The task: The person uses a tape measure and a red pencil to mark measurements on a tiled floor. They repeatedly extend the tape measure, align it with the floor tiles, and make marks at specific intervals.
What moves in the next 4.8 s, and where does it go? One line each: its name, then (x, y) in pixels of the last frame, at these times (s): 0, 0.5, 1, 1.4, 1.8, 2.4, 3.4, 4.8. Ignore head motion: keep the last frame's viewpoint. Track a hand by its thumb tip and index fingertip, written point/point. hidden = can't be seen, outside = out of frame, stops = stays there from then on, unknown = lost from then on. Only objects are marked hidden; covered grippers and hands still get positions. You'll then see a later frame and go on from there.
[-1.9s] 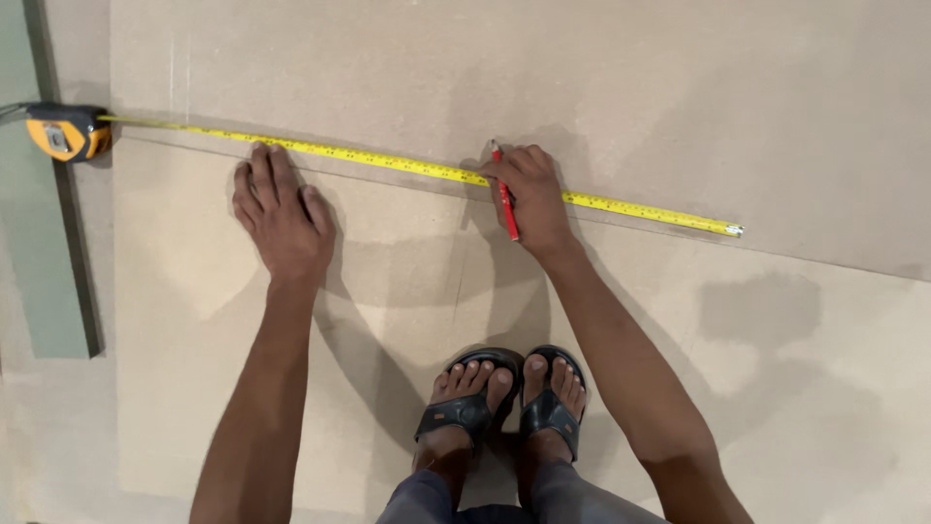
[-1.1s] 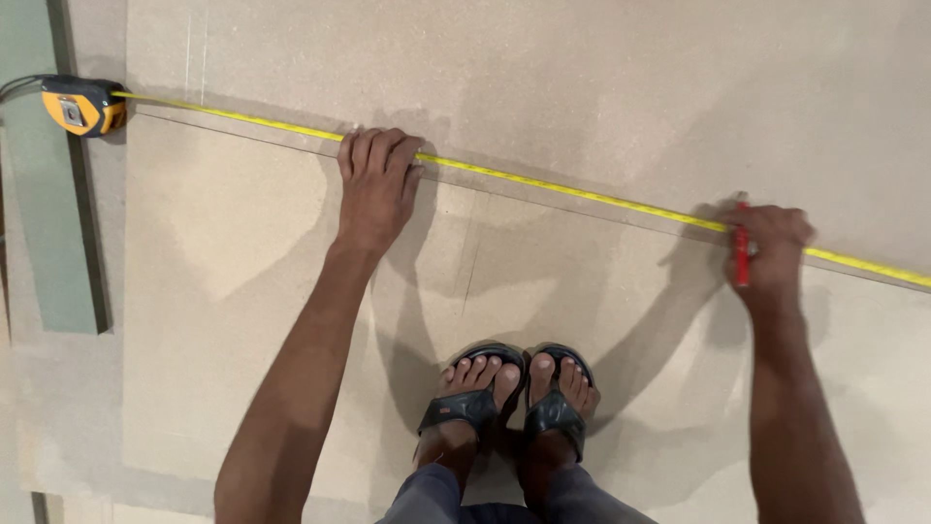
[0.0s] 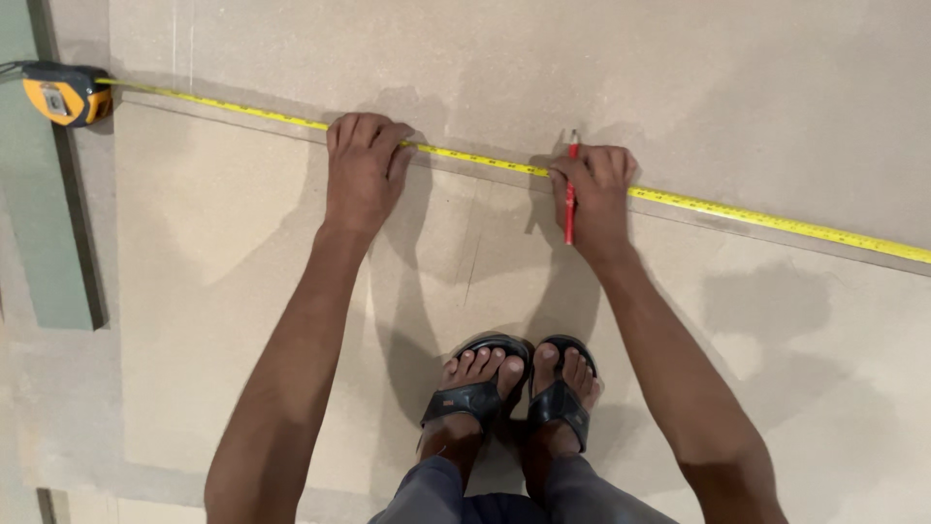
yellow tape measure: (473, 159) (477, 163) (475, 163) (472, 162) (473, 163) (470, 163) (501, 149) (490, 159)
red pencil: (572, 189) (542, 182) (537, 181) (535, 181) (536, 182) (535, 183) (744, 159) (772, 176)
left hand: (410, 151)/(409, 134) (442, 166)/(445, 154) (438, 163)/(440, 153) (437, 165)/(438, 152) (437, 165)/(438, 151) (434, 169)/(437, 155) (403, 164)/(409, 157) (399, 169)/(411, 162)
right hand: (553, 174)/(555, 166) (524, 168)/(527, 156) (525, 169)/(524, 158) (522, 166)/(520, 157) (520, 167)/(521, 156) (518, 169)/(519, 160) (729, 150)/(735, 130) (738, 171)/(741, 161)

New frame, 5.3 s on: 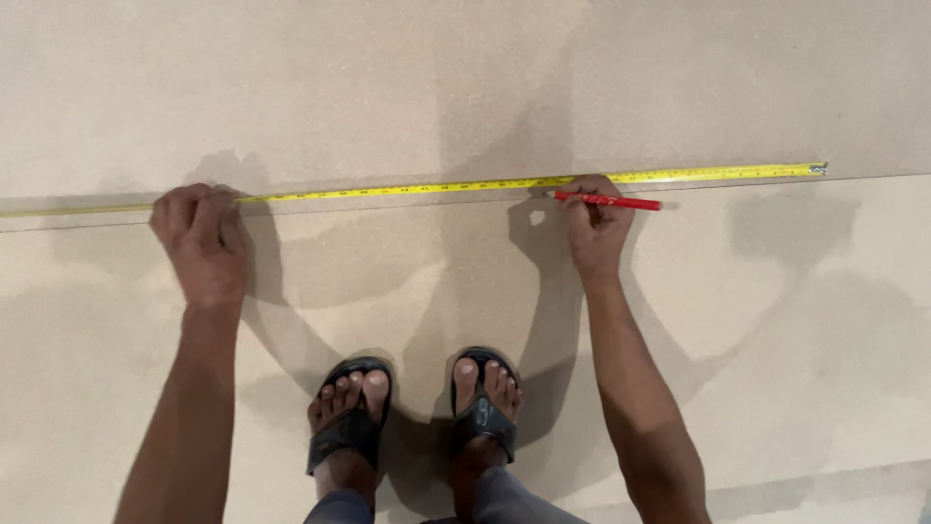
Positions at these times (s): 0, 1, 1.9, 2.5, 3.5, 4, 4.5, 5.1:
red pencil: (605, 199) (478, 214) stops
left hand: (231, 208)/(235, 206) (270, 193)/(272, 186) stops
right hand: (577, 200)/(569, 194) (466, 195)/(455, 188) stops

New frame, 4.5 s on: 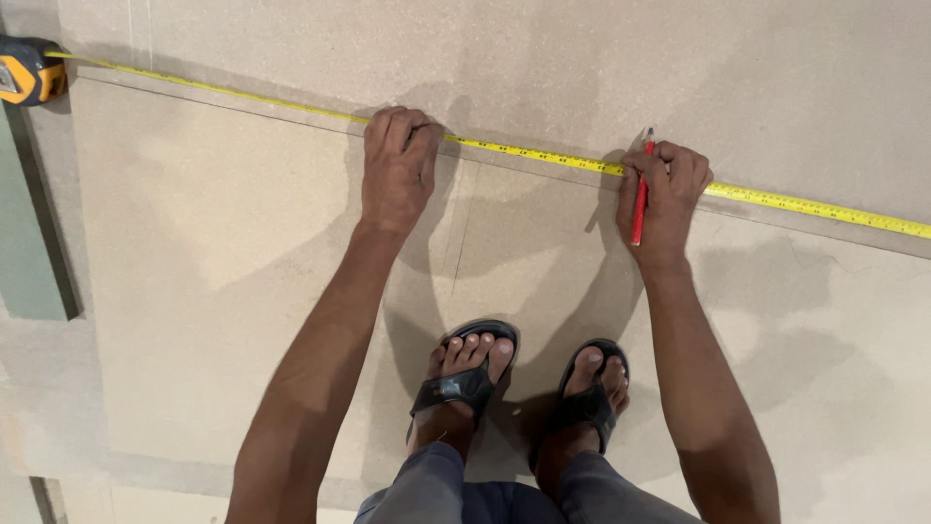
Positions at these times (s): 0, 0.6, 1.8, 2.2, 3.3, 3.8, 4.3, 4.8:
yellow tape measure: (495, 147) (501, 148) (499, 147) (500, 147) (523, 153) (512, 149) (494, 144) (493, 149)
red pencil: (643, 189) (646, 189) (643, 188) (645, 188) (643, 187) (635, 188) (639, 225) (695, 193)
left hand: (435, 147)/(441, 132) (436, 146)/(446, 132) (437, 143)/(443, 132) (436, 143)/(444, 130) (428, 148)/(438, 136) (423, 143)/(431, 131) (416, 139)/(423, 128) (410, 148)/(417, 138)
right hand: (628, 170)/(628, 159) (632, 169)/(631, 159) (630, 168)/(629, 159) (630, 169)/(632, 159) (622, 178)/(635, 158) (616, 177)/(629, 155) (633, 207)/(647, 177) (675, 185)/(690, 163)

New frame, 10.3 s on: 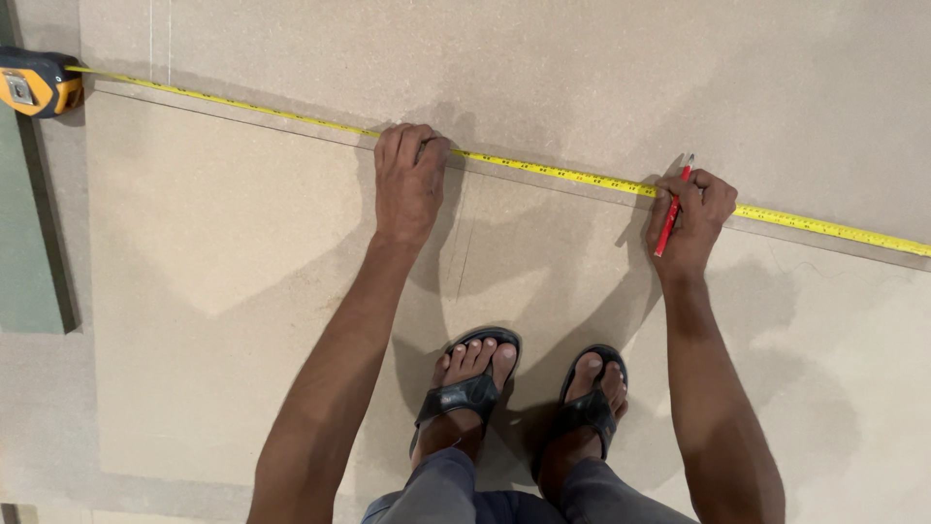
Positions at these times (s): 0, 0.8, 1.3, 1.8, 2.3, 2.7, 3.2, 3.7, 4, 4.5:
yellow tape measure: (509, 163) (508, 162) (512, 162) (512, 163) (510, 160) (513, 158) (483, 159) (495, 163) stops
red pencil: (675, 207) (675, 207) (677, 208) (676, 209) (675, 206) (683, 206) (730, 235) (732, 228) (716, 227) (715, 224)
left hand: (442, 159)/(447, 145) (443, 157)/(448, 145) (444, 155)/(450, 144) (445, 152)/(448, 141) (443, 152)/(451, 141) (443, 150)/(450, 139) (412, 152)/(419, 147) (424, 154)/(431, 149) (428, 154)/(436, 144) (428, 154)/(436, 142)
right hand: (665, 189)/(664, 184) (665, 190)/(665, 185) (665, 191)/(665, 185) (662, 193)/(664, 185) (663, 190)/(664, 183) (672, 194)/(674, 180) (715, 220)/(718, 205) (708, 216)/(713, 204) (691, 218)/(695, 209) (687, 216)/(689, 207)

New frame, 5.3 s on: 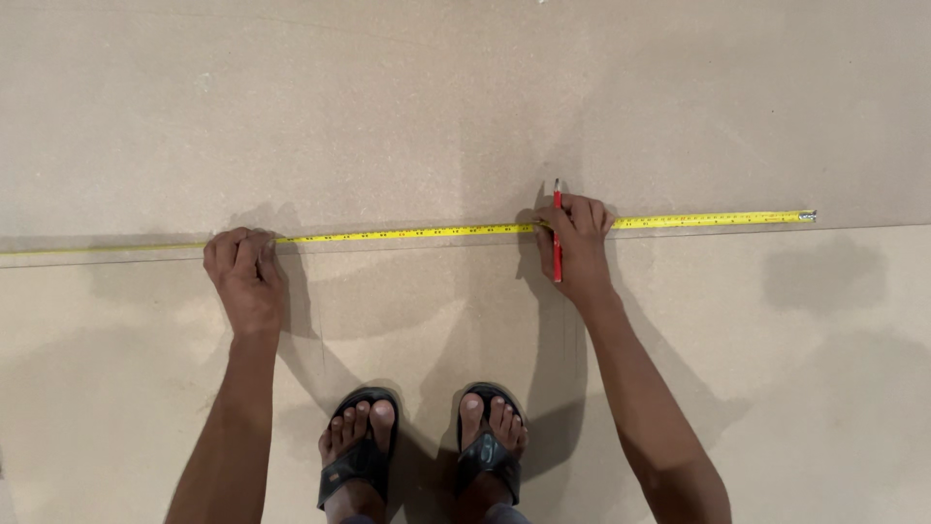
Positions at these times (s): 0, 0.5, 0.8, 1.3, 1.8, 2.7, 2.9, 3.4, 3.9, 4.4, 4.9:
yellow tape measure: (349, 236) (348, 236) (349, 238) (320, 249) (301, 254) (286, 256) stops
red pencil: (557, 233) (560, 227) (563, 227) (550, 232) (533, 231) (544, 254) stops
left hand: (270, 245)/(271, 237) (270, 245)/(271, 237) (274, 246)/(273, 236) (412, 251)/(409, 224) (453, 237)/(455, 234) (441, 241)/(445, 239) stops
right hand: (540, 232)/(538, 216) (541, 227)/(541, 220) (544, 229)/(544, 222) (531, 232)/(531, 225) (513, 233)/(513, 225) (516, 251)/(510, 240) stops

